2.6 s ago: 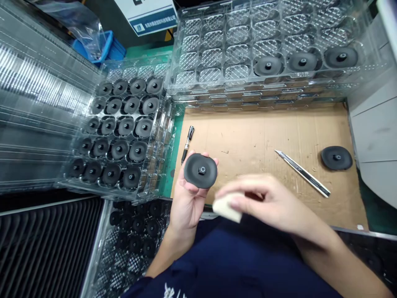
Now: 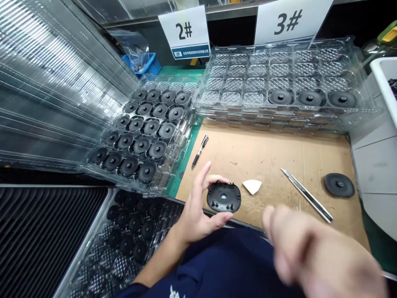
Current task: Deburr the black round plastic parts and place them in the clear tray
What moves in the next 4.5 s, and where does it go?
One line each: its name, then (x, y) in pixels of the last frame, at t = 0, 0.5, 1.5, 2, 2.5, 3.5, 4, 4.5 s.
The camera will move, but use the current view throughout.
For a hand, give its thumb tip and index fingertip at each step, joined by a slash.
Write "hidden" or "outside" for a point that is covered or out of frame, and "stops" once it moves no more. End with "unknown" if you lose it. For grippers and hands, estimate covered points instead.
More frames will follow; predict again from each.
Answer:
black round plastic part: (224, 197) (226, 213) (232, 217) (234, 213) (239, 226) (247, 224) stops
left hand: (231, 217)/(208, 164) (234, 238)/(226, 173) (243, 261)/(226, 172) (244, 256)/(223, 174) (248, 274)/(234, 178) (254, 269)/(236, 178) (257, 272)/(233, 187) (258, 264)/(242, 204)
right hand: (292, 268)/(270, 265) (239, 222)/(237, 207) (249, 234)/(258, 224) (268, 211)/(269, 201) (255, 242)/(254, 235) (274, 230)/(277, 225) (298, 251)/(296, 255) (295, 248)/(293, 253)

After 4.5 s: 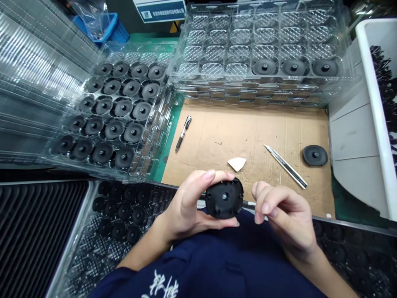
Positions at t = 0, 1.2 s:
black round plastic part: (224, 198) (260, 190)
left hand: (236, 231)/(212, 174) (269, 198)/(254, 164)
right hand: (268, 212)/(265, 216) (276, 216)/(269, 186)

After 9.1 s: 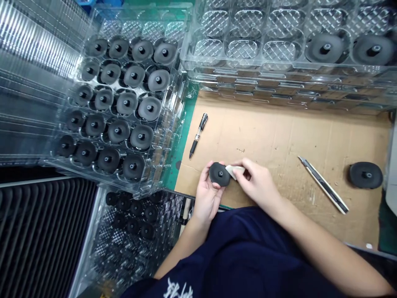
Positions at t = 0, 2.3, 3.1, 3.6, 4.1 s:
black round plastic part: (220, 175) (239, 227) (242, 208) (248, 213) (245, 232)
white wedge-shaped sponge: (233, 171) hidden (250, 226) (274, 226) hidden
left hand: (220, 182)/(212, 164) (247, 219)/(244, 195) (249, 224)/(243, 180) (252, 247)/(243, 181) (248, 225)/(249, 190)
right hand: (233, 181)/(227, 178) (252, 233)/(226, 226) (272, 232)/(257, 211) (273, 231)/(256, 217) (264, 233)/(237, 225)

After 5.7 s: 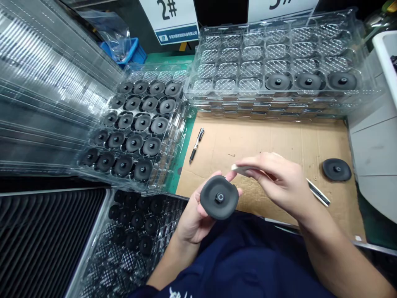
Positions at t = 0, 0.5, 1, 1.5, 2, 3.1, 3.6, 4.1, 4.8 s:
black round plastic part: (219, 198) (220, 193) (220, 195) (223, 185) (224, 186) (227, 199) (230, 198) (222, 192) (214, 183)
white wedge-shaped sponge: (239, 169) (231, 179) (234, 196) (236, 194) (250, 186) (233, 168) (251, 170) (224, 163) (223, 199)
left hand: (216, 209)/(222, 175) (218, 203)/(218, 172) (225, 210)/(219, 171) (225, 199)/(220, 167) (214, 194)/(222, 167) (216, 198)/(231, 182) (224, 200)/(234, 180) unknown
right hand: (248, 174)/(234, 170) (256, 192)/(238, 180) (250, 203)/(228, 200) (250, 199)/(236, 194) (255, 184)/(247, 178) (240, 172)/(228, 170) (254, 178)/(242, 169) (232, 174)/(220, 170) (231, 196)/(216, 191)

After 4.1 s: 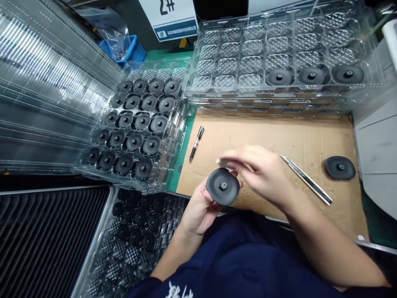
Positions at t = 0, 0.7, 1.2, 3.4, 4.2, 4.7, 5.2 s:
black round plastic part: (221, 191) (212, 183) (211, 189) hidden hidden hidden hidden
white wedge-shaped sponge: (223, 162) (222, 199) (248, 170) stops
right hand: (230, 174)/(218, 170) (229, 196)/(214, 191) (251, 170)/(245, 162) (211, 200)/(215, 203) outside unknown

